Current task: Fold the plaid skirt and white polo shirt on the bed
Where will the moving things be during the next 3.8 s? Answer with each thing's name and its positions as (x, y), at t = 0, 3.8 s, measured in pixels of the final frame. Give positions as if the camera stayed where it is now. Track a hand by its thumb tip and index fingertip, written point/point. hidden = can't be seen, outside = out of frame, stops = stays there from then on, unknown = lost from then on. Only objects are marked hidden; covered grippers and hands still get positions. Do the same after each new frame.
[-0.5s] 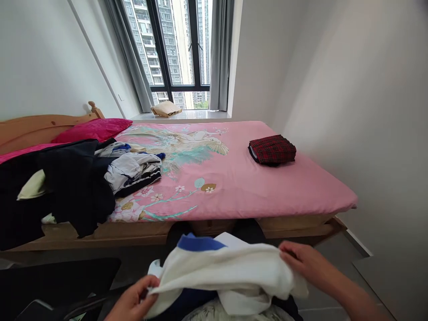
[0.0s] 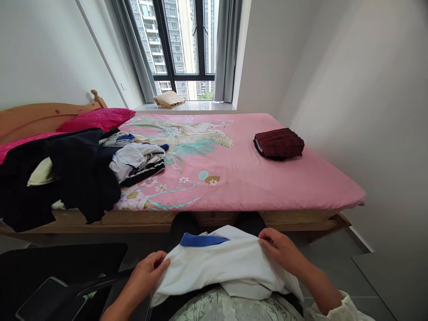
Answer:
white polo shirt with blue trim: (219, 265) (221, 164)
left hand: (172, 260)/(170, 265) (198, 149)/(197, 145)

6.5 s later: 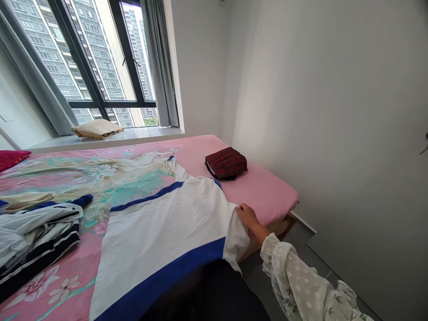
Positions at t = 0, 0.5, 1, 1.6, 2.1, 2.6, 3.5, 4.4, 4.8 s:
white polo shirt with blue trim: (171, 236) (174, 230) (188, 212) (204, 204) (199, 204) (187, 206) (165, 245) (154, 298) (151, 302)
right hand: (239, 209)/(240, 213) (239, 210)/(240, 214) (237, 219)/(239, 219) (236, 233)/(236, 228) (235, 230)/(235, 228) (228, 240)/(229, 234) (150, 293)/(146, 295) outside (164, 282)/(165, 282)

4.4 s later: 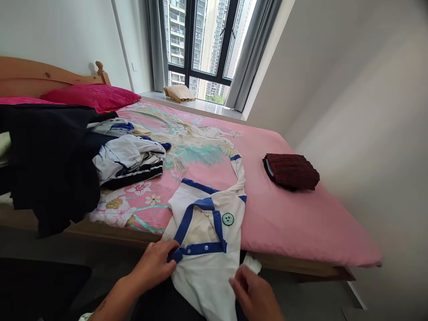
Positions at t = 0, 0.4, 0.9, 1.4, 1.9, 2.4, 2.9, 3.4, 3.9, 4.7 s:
left hand: (170, 260)/(177, 256) (203, 258)/(202, 253) (216, 255)/(211, 261) (219, 254)/(217, 262) (220, 258)/(214, 262) (221, 259)/(218, 265) (208, 273)/(209, 256) (201, 253)/(199, 251) (205, 251)/(203, 251) (208, 250)/(204, 256)
right hand: (233, 284)/(235, 290) (219, 235)/(218, 236) (223, 253)/(221, 254) (226, 252)/(221, 253) (226, 258)/(223, 258) (226, 255)/(227, 259) (215, 237)/(216, 239) (211, 252)/(209, 252) (211, 251)/(210, 256) (213, 254)/(212, 257)

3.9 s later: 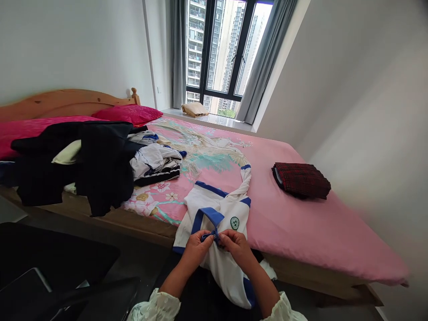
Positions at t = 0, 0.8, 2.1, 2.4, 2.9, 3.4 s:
white polo shirt with blue trim: (216, 232) (216, 229) (218, 233) (217, 231) (220, 244) hidden
left hand: (214, 236)/(213, 238) (217, 236)/(214, 241) (199, 242)/(193, 237) (197, 241)/(193, 234) (198, 247)/(199, 244) (312, 224)/(304, 215)
right hand: (220, 235)/(219, 241) (221, 240)/(220, 243) (240, 305)/(244, 279) (254, 289)/(247, 286) outside/(258, 282) unknown

